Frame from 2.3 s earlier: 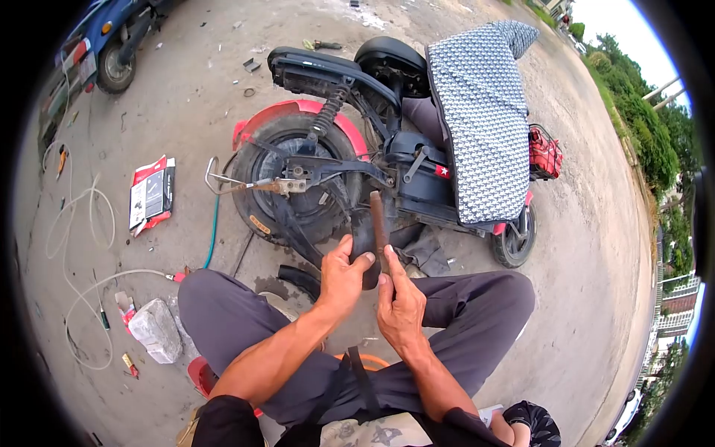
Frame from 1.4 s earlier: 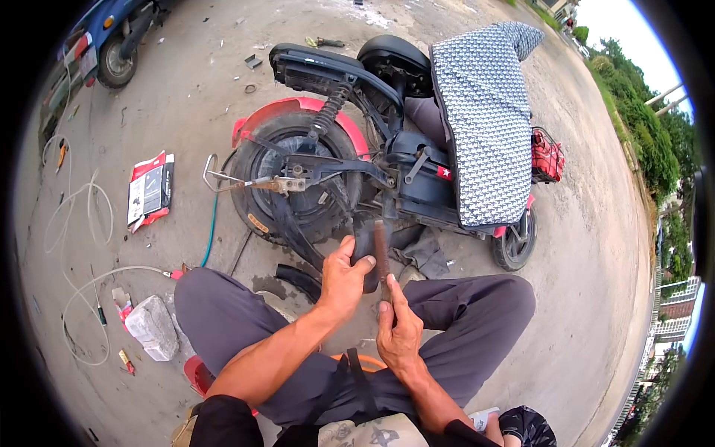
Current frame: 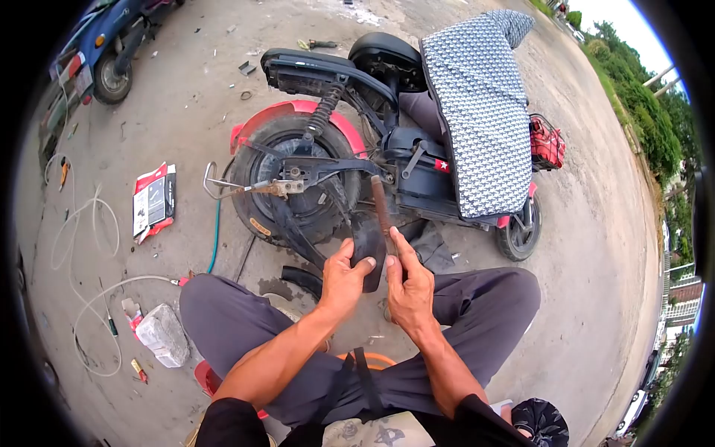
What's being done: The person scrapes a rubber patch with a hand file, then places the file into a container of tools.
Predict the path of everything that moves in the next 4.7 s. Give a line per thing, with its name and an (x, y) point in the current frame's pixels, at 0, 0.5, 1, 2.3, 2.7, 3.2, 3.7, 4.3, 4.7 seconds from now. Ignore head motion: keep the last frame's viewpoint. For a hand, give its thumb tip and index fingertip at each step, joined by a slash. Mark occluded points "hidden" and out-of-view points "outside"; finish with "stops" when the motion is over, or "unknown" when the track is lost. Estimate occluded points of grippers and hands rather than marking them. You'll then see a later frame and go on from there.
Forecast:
rusty metal hand file: (385, 217) (376, 259) (386, 236) (372, 256) (380, 250) (376, 252) (367, 229) (381, 252) (376, 263)
right hand: (389, 261)/(394, 229) (383, 294)/(384, 263) (392, 283)/(396, 254) (377, 295)/(381, 262) (386, 291)/(390, 261) (380, 294)/(386, 264) (376, 273)/(379, 240) (386, 295)/(389, 265) (382, 300)/(383, 272)

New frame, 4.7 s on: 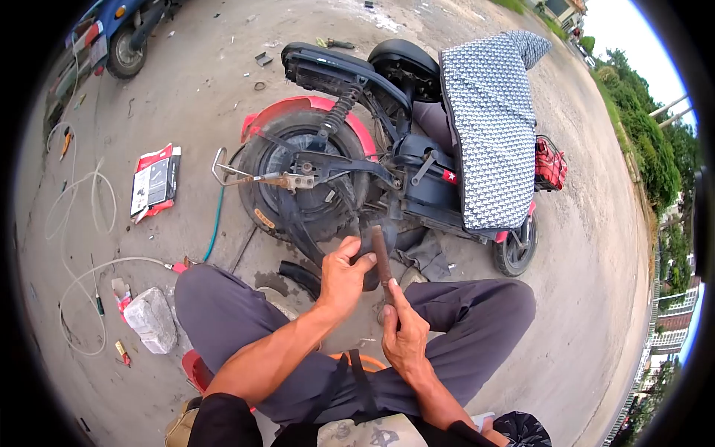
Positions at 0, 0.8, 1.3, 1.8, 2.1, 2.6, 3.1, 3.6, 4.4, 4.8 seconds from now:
rusty metal hand file: (384, 265) (385, 264) (386, 252) (380, 226) (390, 254) (390, 220) (385, 236) (388, 260) stops
right hand: (387, 302)/(391, 274) (389, 302)/(393, 274) (387, 295)/(395, 266) (384, 271)/(393, 238) (390, 296)/(399, 268) (392, 269)/(400, 239) (387, 284)/(397, 253) (389, 303)/(398, 276) stops

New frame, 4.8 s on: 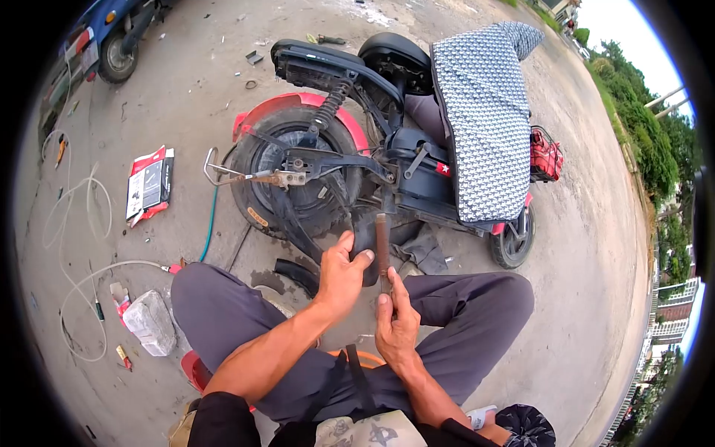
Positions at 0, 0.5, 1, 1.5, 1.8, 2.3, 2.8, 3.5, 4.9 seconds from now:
rusty metal hand file: (383, 254) (381, 226) (390, 215) (379, 260) (385, 219) (377, 264) (376, 249) (406, 210) (409, 220)
right hand: (381, 297)/(390, 268) (382, 271)/(390, 243) (390, 259)/(397, 231) (382, 296)/(388, 267) (386, 270)/(392, 238) (378, 297)/(385, 267) (380, 292)/(385, 260) (402, 246)/(406, 221) (400, 261)/(404, 241)

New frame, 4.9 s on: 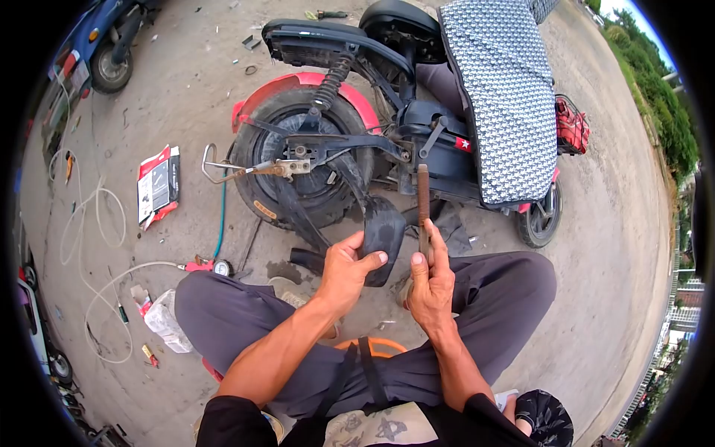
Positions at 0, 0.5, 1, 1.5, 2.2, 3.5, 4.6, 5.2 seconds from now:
rusty metal hand file: (423, 209) (420, 220) (392, 251) (392, 235) (396, 245) (392, 229) (392, 244) (401, 206)
black rubber inner tube: (383, 231) (381, 232) (375, 231) stops
right hand: (414, 256)/(418, 233) (416, 273)/(421, 242) (395, 296)/(400, 267) (396, 282)/(401, 251) (401, 292)/(405, 264) (396, 276)/(403, 245) (397, 289)/(403, 260) (402, 266)/(409, 233)

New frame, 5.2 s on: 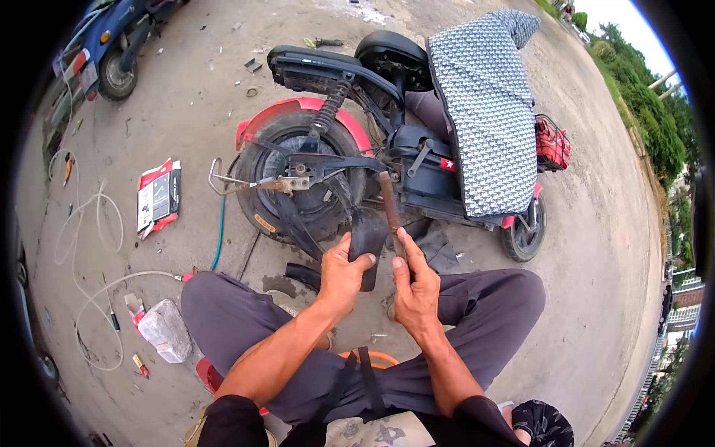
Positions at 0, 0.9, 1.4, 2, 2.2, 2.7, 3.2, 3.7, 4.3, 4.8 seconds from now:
rusty metal hand file: (392, 215) (385, 251) (384, 238) (384, 252) (382, 225) (381, 222) (399, 243) (390, 257) (377, 228) (396, 249)
right hand: (394, 268)/(400, 238) (391, 288)/(395, 260) (388, 281)/(392, 251) (387, 291)/(391, 261) (389, 267)/(393, 238) (389, 268)/(393, 239) (394, 295)/(400, 269) (390, 299)/(396, 272) (383, 276)/(389, 247) (395, 293)/(403, 266)

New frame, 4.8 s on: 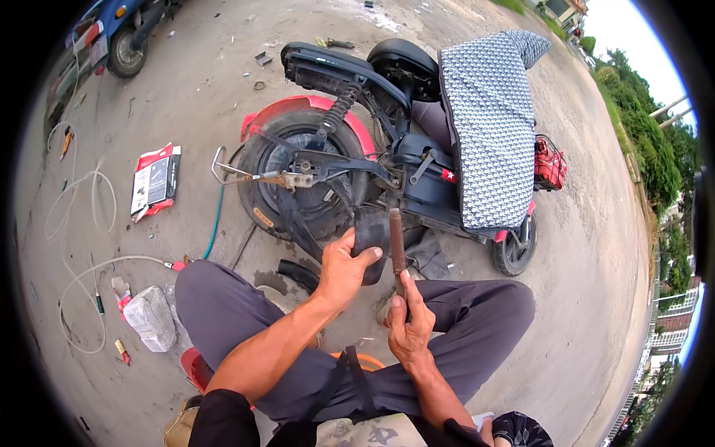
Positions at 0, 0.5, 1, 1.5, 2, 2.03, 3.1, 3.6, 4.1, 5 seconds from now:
rusty metal hand file: (398, 253) (390, 261) (387, 237) (394, 218) (386, 249) (387, 259) (390, 213) (383, 261) (379, 233) (377, 241)
left hand: (379, 252)/(380, 239) (382, 254)/(382, 247) (381, 254)/(381, 246) (379, 259)/(381, 245) (376, 255)/(376, 250) (376, 256)/(377, 249) (379, 263)/(382, 249) (374, 260)/(374, 249) (373, 260)/(376, 250) (369, 263)/(373, 254)
right hand: (394, 295)/(403, 269) (387, 301)/(395, 277) (386, 281)/(394, 254) (393, 264)/(402, 236) (387, 292)/(393, 266) (387, 295)/(394, 269) (393, 254)/(400, 230) (384, 303)/(391, 276) (382, 275)/(388, 246) (380, 288)/(386, 258)

